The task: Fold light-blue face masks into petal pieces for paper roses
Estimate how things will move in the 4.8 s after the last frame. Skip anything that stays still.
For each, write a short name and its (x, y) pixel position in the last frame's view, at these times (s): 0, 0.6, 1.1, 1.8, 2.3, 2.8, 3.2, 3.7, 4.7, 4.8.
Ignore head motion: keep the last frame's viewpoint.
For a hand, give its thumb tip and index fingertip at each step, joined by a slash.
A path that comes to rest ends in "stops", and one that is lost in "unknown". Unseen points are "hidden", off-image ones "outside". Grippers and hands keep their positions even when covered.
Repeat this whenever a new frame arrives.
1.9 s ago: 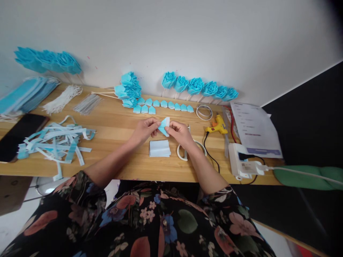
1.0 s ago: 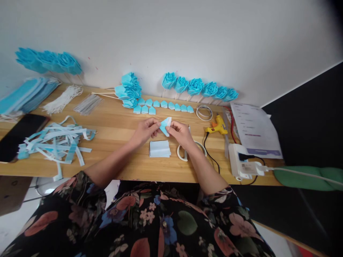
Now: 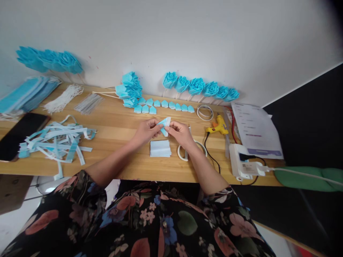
left hand: (165, 125)/(160, 129) (166, 126)/(161, 129) (169, 132)/(162, 134) (167, 128)/(162, 131) (165, 123)/(159, 128) (166, 125)/(161, 130) (165, 126)/(161, 131) (166, 126)/(161, 131) (168, 128)/(162, 133) (168, 128)/(162, 133)
right hand: (165, 128)/(168, 132) (167, 124)/(169, 129) (172, 121)/(171, 124) (165, 128)/(171, 134) (170, 127)/(166, 117) (167, 127)/(166, 128) (166, 127)/(168, 122) (166, 128)/(164, 125) (166, 127)/(169, 130) (167, 127)/(169, 130)

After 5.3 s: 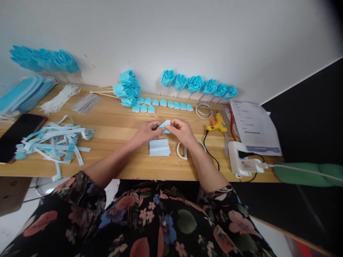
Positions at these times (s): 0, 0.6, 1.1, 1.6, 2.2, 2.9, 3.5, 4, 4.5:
left hand: (167, 129)/(162, 132) (167, 130)/(162, 133) (167, 127)/(162, 131) (166, 125)/(160, 130) (165, 125)/(161, 129) (161, 123)/(158, 126) (162, 124)/(158, 126) (163, 124)/(158, 126) (166, 129)/(161, 131)
right hand: (165, 126)/(171, 130) (166, 125)/(164, 125) (169, 125)/(161, 125) (172, 119)/(165, 122) (167, 124)/(168, 128) (195, 126)/(192, 127) (187, 125)/(186, 124) (192, 122)/(189, 123) (191, 129)/(189, 128)

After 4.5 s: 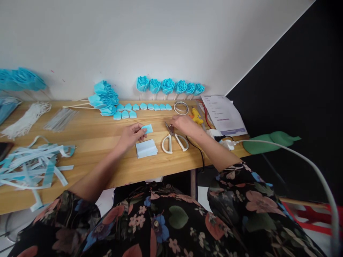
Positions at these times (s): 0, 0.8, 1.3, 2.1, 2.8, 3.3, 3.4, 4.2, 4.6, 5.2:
right hand: (173, 126)/(171, 125) (171, 125)/(172, 126) (172, 124)/(172, 126) (156, 124)/(152, 125) (151, 129)/(147, 128) (151, 131)/(146, 130) (151, 131)/(146, 130) (150, 130)/(148, 120) (152, 128)/(150, 118) (151, 132)/(146, 121)

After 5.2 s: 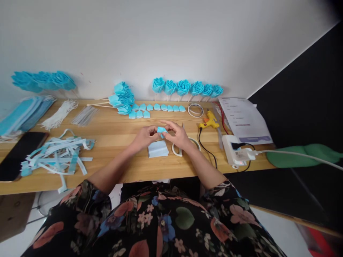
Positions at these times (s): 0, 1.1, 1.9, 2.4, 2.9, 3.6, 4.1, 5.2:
white-handled scissors: (183, 144) (183, 144) (182, 140) (182, 139) (184, 139) (194, 135) (170, 148) (168, 142)
thin white tape roll: (196, 110) (194, 108) (154, 115) (152, 116) (155, 115) (154, 119) (153, 120) (160, 126)
left hand: (161, 134)/(157, 137) (155, 126)/(158, 121) (150, 118)/(153, 122) (144, 115)/(144, 131) (151, 119)/(156, 117) (147, 118)/(145, 129) (142, 111)/(152, 128) (154, 131)/(160, 133)
right hand: (163, 133)/(160, 122) (193, 115)/(192, 117) (184, 143)/(182, 136) (183, 146)/(181, 136) (187, 147)/(186, 138) (202, 134)/(185, 125) (178, 152)/(157, 145) (174, 140)/(157, 143)

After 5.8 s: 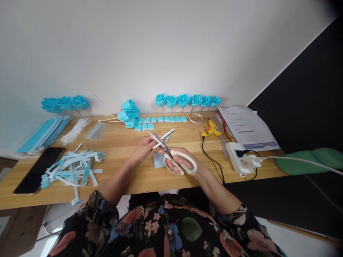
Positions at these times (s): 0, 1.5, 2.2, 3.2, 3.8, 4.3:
white-handled scissors: (171, 155) (175, 156) (169, 163) (176, 157) stops
left hand: (162, 139)/(164, 141) (159, 142)/(162, 150) (161, 138)/(164, 142) (158, 137)/(160, 146) (159, 139)/(162, 149) (162, 140)/(165, 144)
right hand: (175, 157)/(159, 155) (178, 154)/(167, 157) (170, 166)/(160, 162) (177, 156)/(165, 154) (178, 154)/(167, 154) (175, 157)/(164, 156)

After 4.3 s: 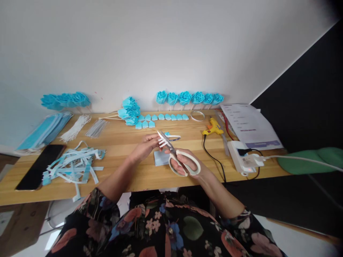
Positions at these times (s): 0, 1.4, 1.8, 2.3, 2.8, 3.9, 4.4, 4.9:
thin white tape roll: (171, 138) (162, 131) (164, 132) (166, 134) (167, 133) (163, 131) (165, 133) (167, 134)
left hand: (163, 138)/(166, 142) (157, 131)/(157, 140) (156, 131)/(156, 144) (158, 137)/(155, 148) (161, 138)/(163, 143) (154, 130)/(159, 141) (157, 134)/(161, 143) (159, 136)/(160, 145)
right hand: (177, 156)/(165, 154) (181, 160)/(168, 157) (180, 158)/(167, 156) (181, 152)/(167, 155) (181, 152)/(167, 156) (182, 162)/(167, 158) (180, 159)/(166, 159) (179, 156)/(165, 156)

